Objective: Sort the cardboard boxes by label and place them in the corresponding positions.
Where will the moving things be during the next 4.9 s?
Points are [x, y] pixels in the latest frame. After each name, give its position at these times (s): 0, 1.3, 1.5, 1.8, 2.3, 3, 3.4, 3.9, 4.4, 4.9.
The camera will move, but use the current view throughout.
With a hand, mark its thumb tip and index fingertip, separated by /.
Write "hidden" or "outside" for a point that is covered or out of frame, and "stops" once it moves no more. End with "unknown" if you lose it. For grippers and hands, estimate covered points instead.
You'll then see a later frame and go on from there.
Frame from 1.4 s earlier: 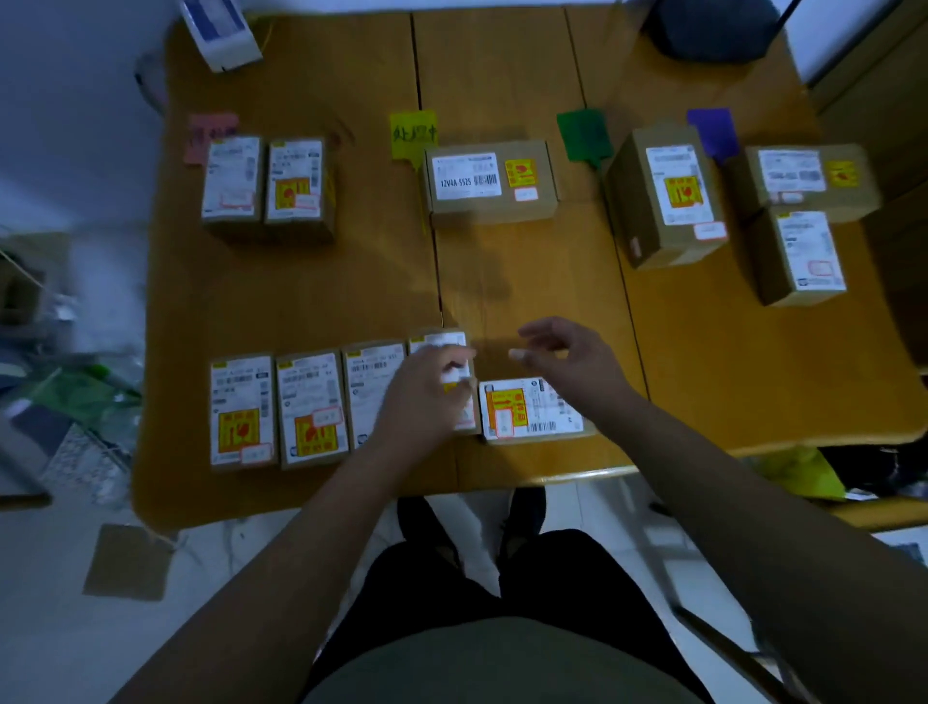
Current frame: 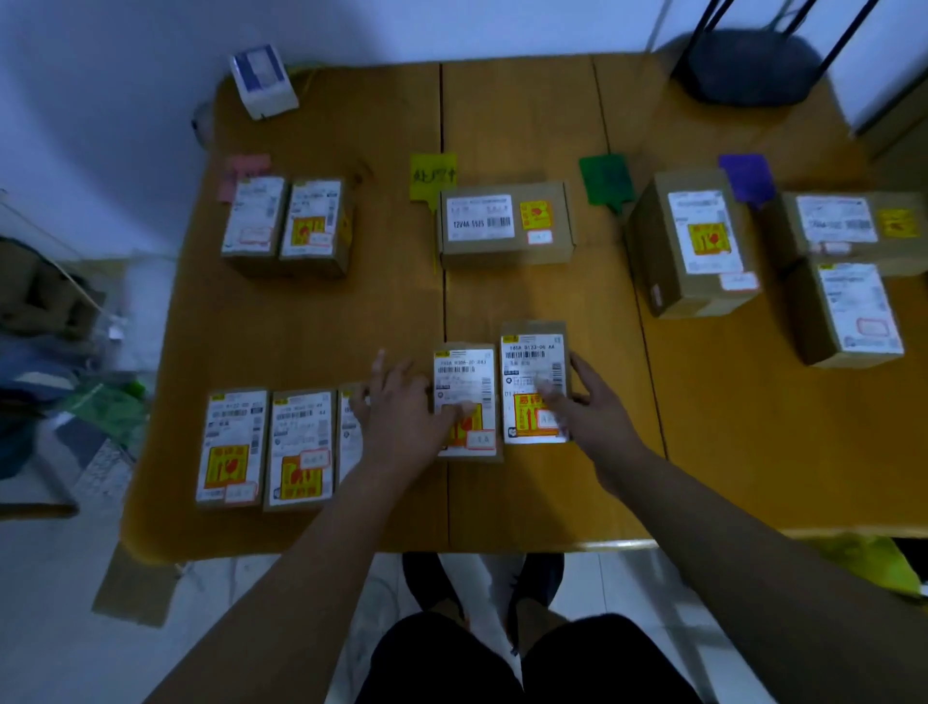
small cardboard box with white label and yellow fragile sticker: [534, 385] [428, 216] [410, 242] [328, 266] [242, 297] [249, 310] stops
small cardboard box with white label and yellow fragile sticker: [467, 401] [307, 237] [292, 264] [227, 286] [100, 317] [169, 280] [310, 203] [660, 230] [750, 331] [717, 364]
left hand: [473, 399]/[437, 388] [278, 255]/[264, 222] [268, 283]/[255, 247] [198, 308]/[196, 282] [71, 334]/[80, 323] [149, 290]/[150, 275] [273, 209]/[281, 196] [607, 245]/[600, 213] [711, 331]/[704, 315] [687, 367]/[662, 357]
right hand: [538, 382]/[557, 348] [465, 230]/[474, 185] [443, 250]/[448, 215] [353, 278]/[372, 239] [248, 309]/[281, 294] [241, 262]/[263, 272] [332, 222]/[365, 201] [683, 253]/[691, 207] [771, 339]/[760, 320] [736, 366]/[726, 354]

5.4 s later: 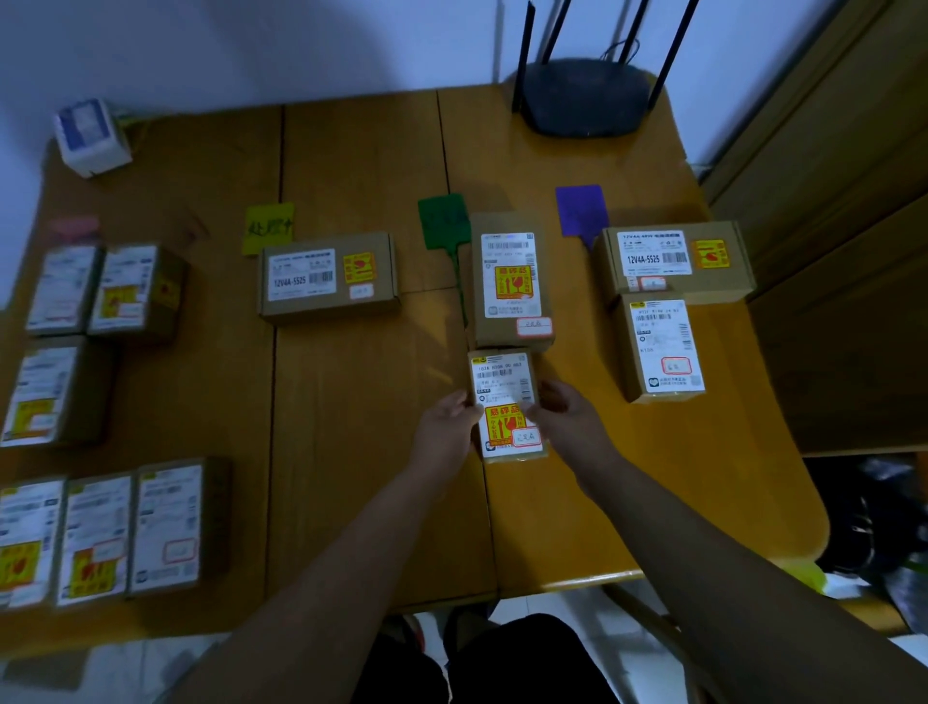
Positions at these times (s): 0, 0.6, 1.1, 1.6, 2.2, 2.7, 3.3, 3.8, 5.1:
small cardboard box with white label, no fragile sticker on top: [174, 525] [174, 525] [174, 525] [226, 504] [87, 389] outside [56, 308] [209, 416] [358, 402]
small cardboard box with fragile sticker and red-edged tag: [96, 537] [96, 537] [96, 537] [170, 502] [3, 382] outside outside [119, 406] [287, 362]
left hand: [478, 408]/[465, 392] [217, 424]/[229, 401] [45, 539]/[60, 495] [137, 520]/[132, 476] outside outside outside [69, 421]/[73, 386] [243, 376]/[227, 351]
right hand: [521, 401]/[536, 384] [249, 433]/[272, 424] [158, 513]/[214, 479] [226, 492]/[244, 468] [83, 375]/[136, 340] outside/[16, 202] [33, 285]/[143, 258] [205, 406]/[257, 378] [366, 386]/[382, 371]

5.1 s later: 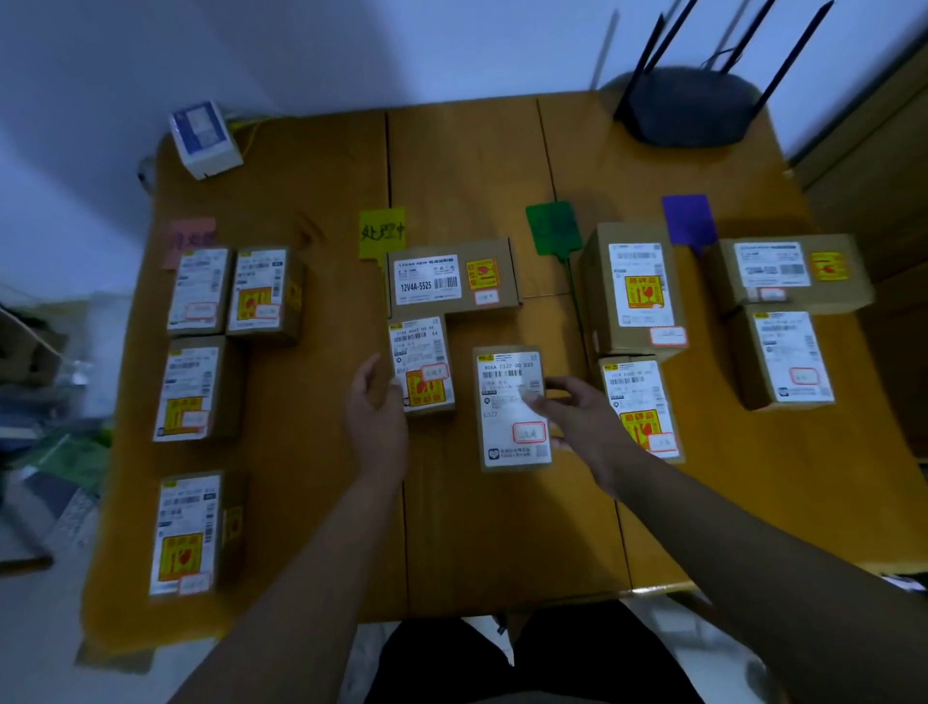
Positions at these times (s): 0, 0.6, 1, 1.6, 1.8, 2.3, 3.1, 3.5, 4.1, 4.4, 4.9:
small cardboard box with white label, no fragile sticker on top: [512, 408] [560, 411] [745, 416] [711, 416] [702, 407] stops
small cardboard box with fragile stickers on top and side: [193, 534] [193, 534] [193, 534] [193, 534] [193, 534] [193, 534] [193, 534] [193, 534] [158, 487] [22, 399] outside
left hand: [395, 380]/[376, 355] [517, 401]/[510, 355] [666, 422]/[665, 381] [611, 422]/[603, 413] [614, 422]/[601, 408] [603, 388]/[599, 370] [133, 486]/[152, 462] [122, 519]/[118, 502] [106, 509]/[115, 486] outside outside
right hand: [526, 393]/[531, 378] [584, 420]/[602, 378] [775, 420]/[776, 395] [737, 413]/[736, 399] [725, 401]/[724, 387] [725, 386]/[734, 355] [204, 488]/[224, 463] [173, 527]/[240, 484] [142, 489]/[204, 451] outside/[84, 360] outside/[58, 325]

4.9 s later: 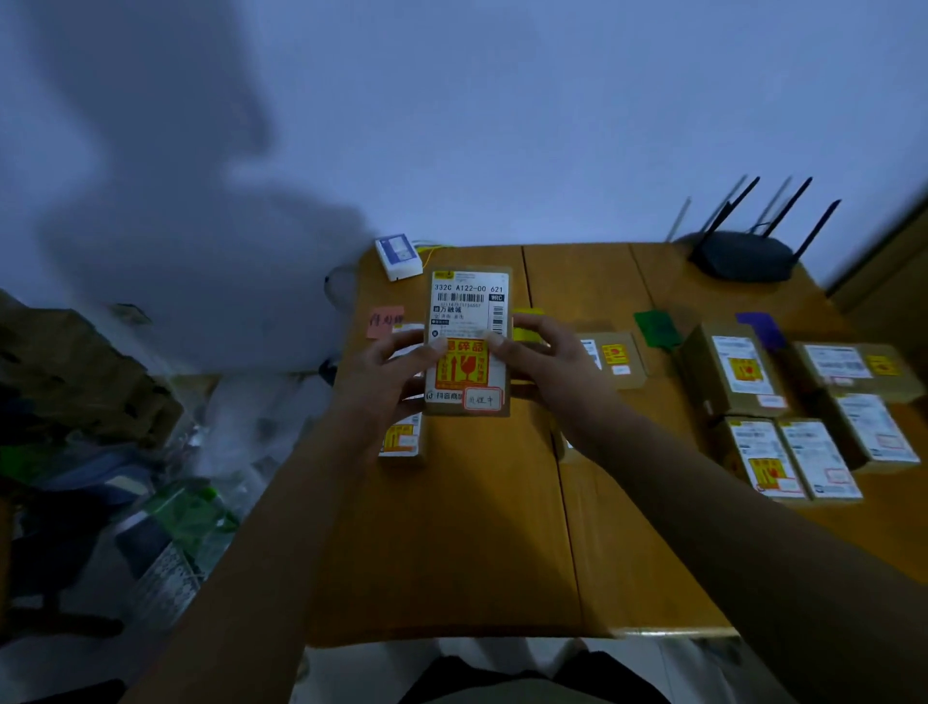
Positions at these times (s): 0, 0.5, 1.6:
small cardboard box with fragile stickers on top and side: [468, 341] [506, 371] [644, 417]
left hand: [441, 346]/[440, 333] [477, 372]/[474, 362] [587, 402]/[574, 391]
right hand: [492, 341]/[498, 325] [523, 372]/[528, 356] [665, 412]/[658, 409]

